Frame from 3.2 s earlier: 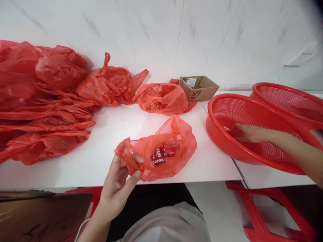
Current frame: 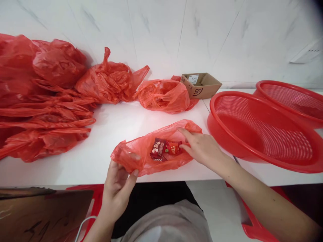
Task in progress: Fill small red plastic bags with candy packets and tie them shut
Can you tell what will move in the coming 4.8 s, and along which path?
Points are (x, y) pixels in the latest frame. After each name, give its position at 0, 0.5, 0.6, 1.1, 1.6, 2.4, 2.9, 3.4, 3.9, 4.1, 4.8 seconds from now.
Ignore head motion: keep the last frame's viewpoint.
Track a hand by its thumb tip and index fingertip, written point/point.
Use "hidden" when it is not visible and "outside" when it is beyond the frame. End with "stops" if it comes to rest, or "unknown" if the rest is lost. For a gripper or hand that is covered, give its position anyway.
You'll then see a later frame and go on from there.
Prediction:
small red plastic bag: (157, 149) (158, 151) (157, 151) (163, 150) (157, 131) (167, 126) (162, 146) (141, 149) (158, 151) (149, 142) (147, 136)
left hand: (139, 170)/(128, 148) (140, 172)/(134, 154) (138, 173)/(134, 154) (138, 168)/(128, 136) (98, 101)/(78, 34) (95, 52)/outside (176, 67)/(160, 92) (169, 110)/(170, 117) (143, 121)/(158, 106) (146, 125)/(159, 103) (117, 130)/(127, 128)
right hand: (184, 144)/(180, 128) (168, 145)/(165, 139) (175, 140)/(171, 133) (205, 142)/(200, 146) (238, 71)/(233, 61) unknown

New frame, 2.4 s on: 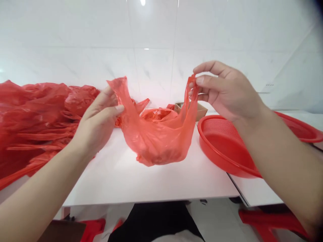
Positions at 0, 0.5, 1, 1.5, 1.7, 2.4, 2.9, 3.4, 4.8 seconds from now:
small red plastic bag: (159, 140) (156, 153) (143, 156) (156, 163) (148, 155) (147, 153) (152, 153) (154, 150) (156, 152)
left hand: (125, 106)/(125, 85) (163, 108)/(155, 121) (160, 131)/(162, 135) (144, 139)/(155, 128) (147, 142)/(156, 127) (124, 147)/(131, 146) (134, 148)/(139, 147) (138, 142)/(140, 142) (146, 141)/(148, 143)
right hand: (198, 80)/(197, 73) (144, 100)/(138, 88) (159, 132)/(158, 128) (152, 132)/(147, 130) (158, 127)/(156, 128) (171, 136)/(168, 138) (165, 148)/(160, 138) (165, 144)/(161, 140) (167, 138)/(165, 139)

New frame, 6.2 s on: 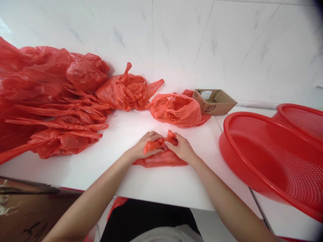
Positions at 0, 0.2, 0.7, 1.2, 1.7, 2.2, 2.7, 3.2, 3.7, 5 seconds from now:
small red plastic bag: (160, 153) (162, 154) (161, 152) (161, 152) (161, 153) (163, 154) (161, 147) (166, 147) (139, 152) (61, 168)
left hand: (163, 151)/(166, 141) (166, 147)/(166, 142) (164, 145)/(165, 140) (161, 144)/(165, 140) (161, 144)/(166, 140) (160, 135)/(165, 138) (151, 130)/(155, 134) (153, 134)/(161, 125) (141, 137)/(146, 137) outside
right hand: (167, 142)/(170, 142) (170, 142)/(170, 143) (171, 141)/(170, 139) (171, 141)/(170, 139) (171, 141)/(170, 139) (177, 133)/(177, 142) (188, 124)/(186, 137) (183, 129)/(184, 138) (183, 129)/(181, 133) (176, 138)/(177, 139)

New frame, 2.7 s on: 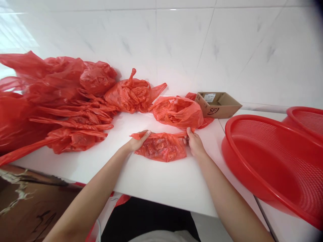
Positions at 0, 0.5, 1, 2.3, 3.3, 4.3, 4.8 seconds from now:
small red plastic bag: (161, 147) (166, 148) (139, 150) (71, 162) stops
large cardboard box: (30, 203) (30, 203) (30, 203) outside outside outside outside
left hand: (152, 131)/(157, 135) (153, 134)/(160, 125) (141, 137)/(146, 137) (13, 217)/(3, 217) outside/(9, 216) unknown
right hand: (188, 126)/(186, 138) (183, 130)/(184, 140) (183, 131)/(182, 134) (176, 139)/(178, 140) (139, 164)/(144, 165) outside outside

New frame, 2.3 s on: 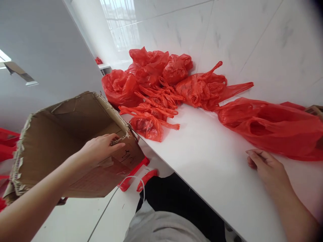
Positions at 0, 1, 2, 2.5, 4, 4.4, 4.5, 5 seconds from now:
small red plastic bag: (148, 127) (148, 127) (148, 127) (148, 127) (103, 125) (103, 119) stops
large cardboard box: (73, 145) (68, 150) (77, 150) (72, 146) (84, 148) stops
left hand: (124, 142)/(118, 140) (120, 148)/(120, 141) (66, 193)/(76, 167) (135, 122)/(140, 114) (101, 121)/(99, 124) (93, 107)/(91, 106) (99, 98)/(99, 95) (143, 104)/(146, 103)
right hand: (247, 152)/(248, 154) (199, 154)/(200, 157) (114, 138)/(117, 134) (107, 157)/(103, 149) unknown

